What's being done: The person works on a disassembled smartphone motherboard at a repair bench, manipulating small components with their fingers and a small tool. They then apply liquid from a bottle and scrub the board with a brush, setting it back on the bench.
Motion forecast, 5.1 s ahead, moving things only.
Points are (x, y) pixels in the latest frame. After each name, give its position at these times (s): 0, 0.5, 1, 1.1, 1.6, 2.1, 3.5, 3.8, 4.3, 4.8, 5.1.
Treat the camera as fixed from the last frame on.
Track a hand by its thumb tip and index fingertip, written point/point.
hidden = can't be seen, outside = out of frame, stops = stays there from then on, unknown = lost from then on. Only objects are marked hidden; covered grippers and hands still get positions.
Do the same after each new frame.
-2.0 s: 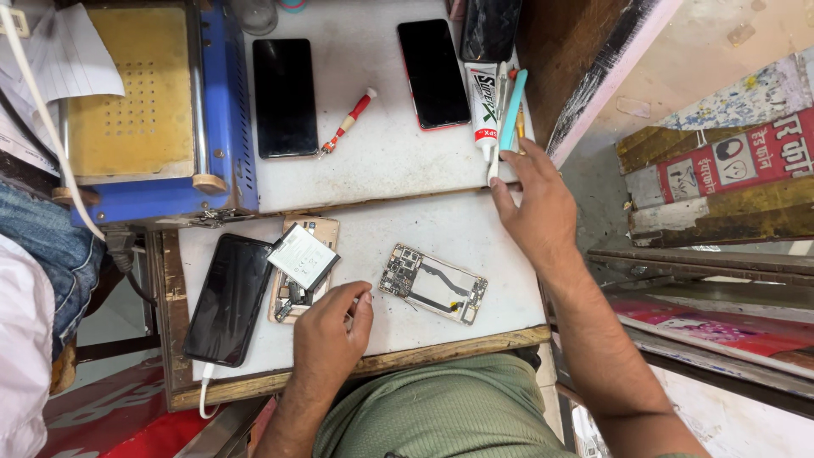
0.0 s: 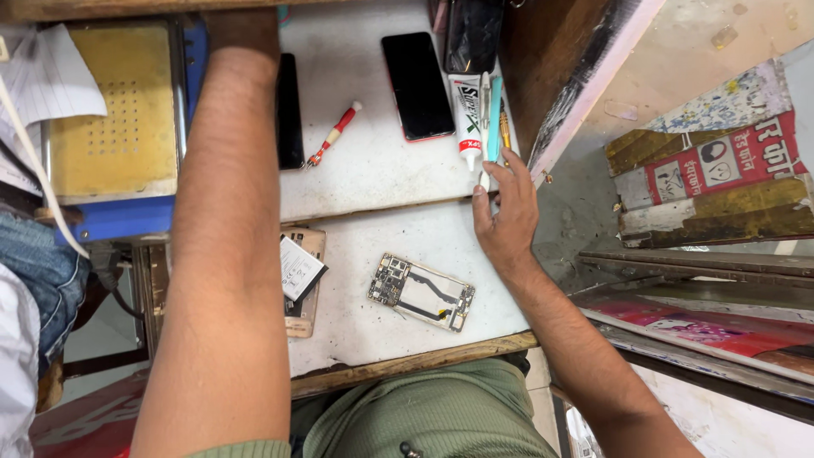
metal tweezers: hidden hidden hidden (259, 75) (345, 325) (374, 297) (377, 295) (377, 293) hidden hidden hidden
right hand: (482, 189)/(489, 164) (488, 187)/(493, 162) (492, 181)/(497, 159) (498, 181)/(501, 158) (436, 279)/(427, 271) (406, 306)/(393, 285) (405, 307)/(395, 286) (406, 308)/(397, 286) (408, 307)/(398, 283) (430, 263)/(397, 242) (425, 262)/(394, 246)

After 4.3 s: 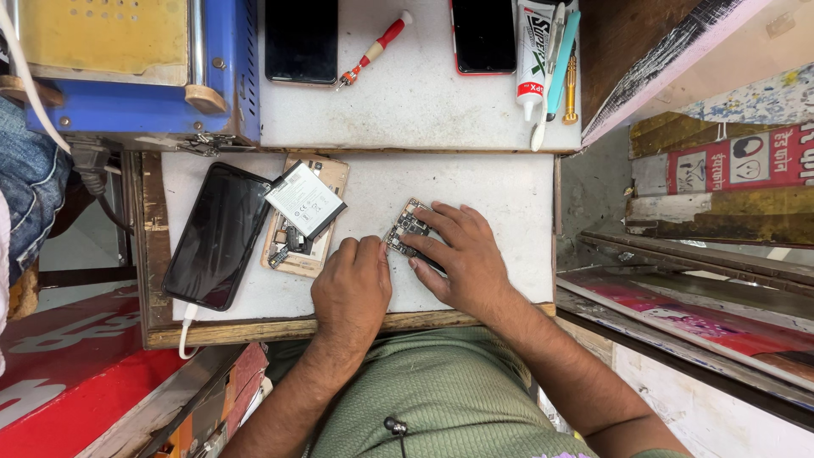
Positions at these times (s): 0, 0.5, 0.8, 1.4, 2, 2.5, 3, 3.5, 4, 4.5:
smartphone motherboard: (408, 225) (408, 225) (408, 229) (416, 230) (414, 226) (412, 226) (411, 224) (410, 224) (412, 222) (429, 218)
metal tweezers: hidden hidden hidden (378, 242) (379, 233) (381, 231) (376, 227) (374, 224) (372, 224) (391, 234)
left hand: (385, 251)/(376, 246) (375, 253)/(372, 233) (397, 242)/(382, 227) (389, 242)/(387, 225) (393, 239)/(387, 235) (394, 237)/(386, 235) (390, 237)/(385, 235) (389, 230)/(382, 233) (389, 230)/(380, 234) (404, 230)/(396, 223)
right hand: (415, 263)/(408, 236) (445, 220)/(415, 193) (439, 218)/(410, 197) (446, 211)/(420, 199) (448, 212)/(435, 194) (456, 229)/(429, 215) (453, 220)/(431, 215) (450, 225)/(429, 218) (465, 213)/(445, 208) (454, 216)/(442, 189)

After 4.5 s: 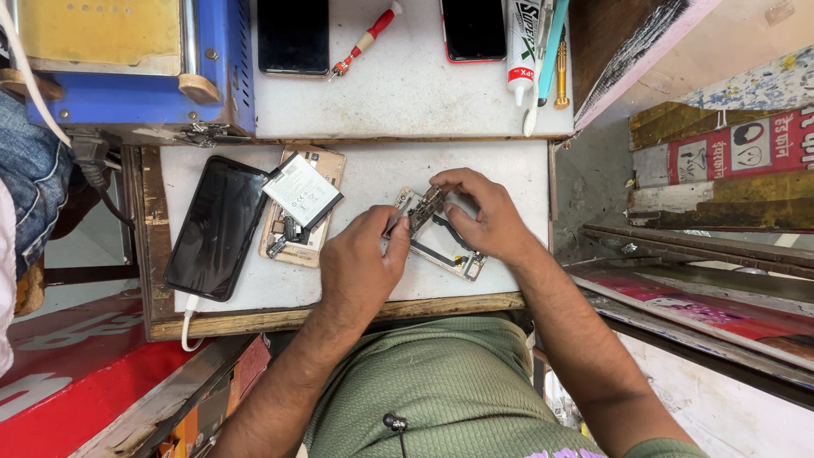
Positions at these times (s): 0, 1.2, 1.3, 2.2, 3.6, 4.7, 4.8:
smartphone motherboard: (426, 209) (353, 243) (340, 248) (347, 255) (377, 249) (405, 226) (406, 227)
gold phone frame with screen: (440, 235) (433, 232) (427, 233) (464, 205) (310, 202) stops
metal tweezers: (389, 226) (293, 247) (282, 249) (293, 247) (305, 266) (357, 202) (366, 200)
left hand: (402, 222)/(394, 215) (321, 242)/(328, 231) (310, 248)/(316, 237) (318, 254)/(325, 244) (346, 249)/(347, 236) (337, 244)/(338, 220) (342, 244)/(344, 218)
right hand: (452, 209)/(439, 182) (446, 254)/(456, 194) (435, 276)/(437, 209) (509, 197)/(440, 189) (414, 222)/(393, 201) (432, 227)/(426, 205) (432, 228)/(426, 206)

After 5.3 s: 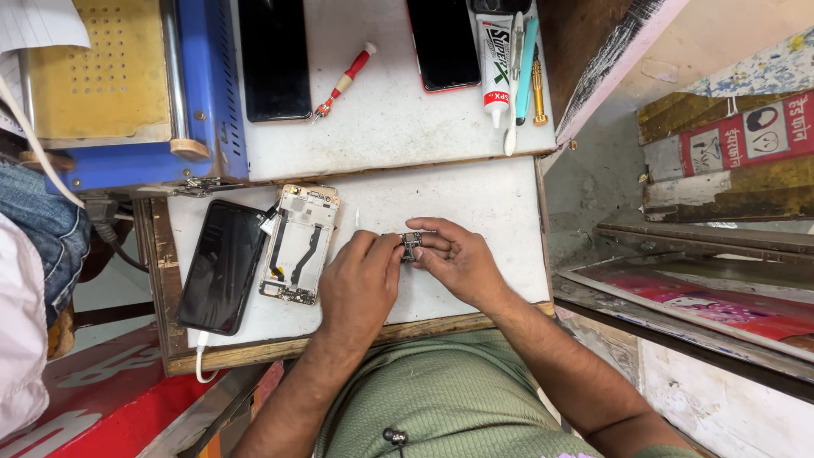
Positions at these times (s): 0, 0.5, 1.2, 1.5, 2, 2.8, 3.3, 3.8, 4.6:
smartphone motherboard: (410, 246) (412, 247) (413, 248) (412, 248) (403, 247) (413, 248) (408, 246) (413, 243) (433, 235)
left hand: (399, 253)/(393, 241) (401, 252)/(397, 245) (403, 253)/(400, 237) (402, 250)/(402, 239) (385, 252)/(379, 238) (405, 254)/(410, 241) (336, 239)/(332, 227) (380, 251)/(384, 220) (383, 239)/(376, 226)
right hand: (415, 253)/(408, 223) (417, 257)/(409, 229) (420, 255)/(412, 226) (419, 256)/(411, 228) (421, 252)/(415, 223) (429, 246)/(422, 219) (433, 242)/(426, 222) (442, 233)/(427, 221) (435, 244)/(429, 230)

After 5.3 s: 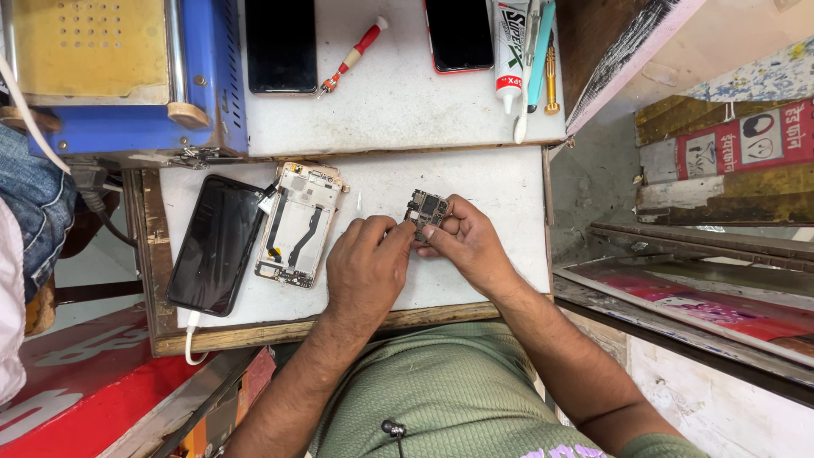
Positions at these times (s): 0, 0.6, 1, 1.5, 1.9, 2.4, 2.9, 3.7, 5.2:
smartphone motherboard: (425, 214) (419, 214) (421, 214) (430, 207) (431, 210) (428, 237) (427, 237) (426, 268) (442, 248)
left hand: (404, 240)/(408, 225) (407, 237)/(405, 229) (407, 237)/(405, 228) (386, 218)/(380, 207) (410, 242)/(402, 216) (398, 249)/(404, 230) (398, 255)/(402, 235) (395, 262)/(399, 251) (377, 254)/(363, 234)
right hand: (430, 228)/(427, 219) (434, 223)/(432, 223) (438, 222)/(434, 223) (446, 213)/(442, 215) (447, 219)/(443, 220) (437, 258)/(428, 249) (437, 257)/(428, 250) (448, 243)/(441, 235) (453, 232)/(439, 226)

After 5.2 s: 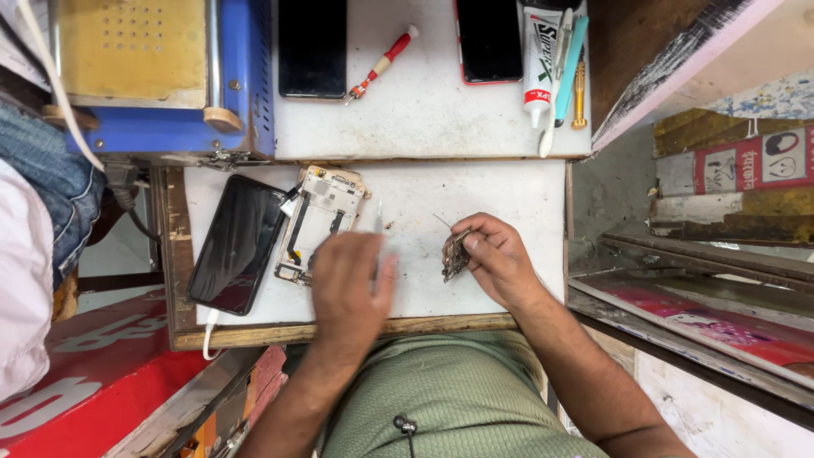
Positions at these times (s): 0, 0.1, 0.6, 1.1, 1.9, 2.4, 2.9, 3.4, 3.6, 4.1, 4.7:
smartphone motherboard: (455, 254) (457, 248) (468, 231) (473, 227) (469, 230) (458, 230) (445, 235) (424, 237) (425, 236) (432, 237) (429, 249)
gold phone frame with screen: (318, 223) (318, 223) (394, 242) (394, 233) (379, 216) (349, 205) (352, 217) stops
gold phone back cover: hidden hidden (312, 234) (312, 234) (312, 234) (276, 228) stops
black smartphone with white cable: (239, 244) (239, 244) (239, 244) (239, 244) (239, 244) (210, 245) (207, 193) (206, 190) (208, 191) (215, 195) (231, 206)
left hand: (391, 258)/(379, 237) (357, 254)/(334, 224) (406, 283)/(388, 246) (410, 268)/(395, 236) (401, 247)/(383, 222) (376, 235)/(351, 212) (219, 167)/(201, 157) (222, 168)/(211, 169) (222, 168)/(213, 167) (222, 169)/(218, 173) (205, 192)/(208, 180)
right hand: (467, 239)/(454, 232) (472, 232)/(460, 225) (483, 214)/(473, 204) (489, 212)/(479, 199) (483, 215)/(473, 201) (468, 216)/(460, 202) (451, 221)/(442, 207) (429, 224)/(420, 210) (431, 224)/(422, 208) (440, 220)/(426, 214) (433, 253)/(425, 241)

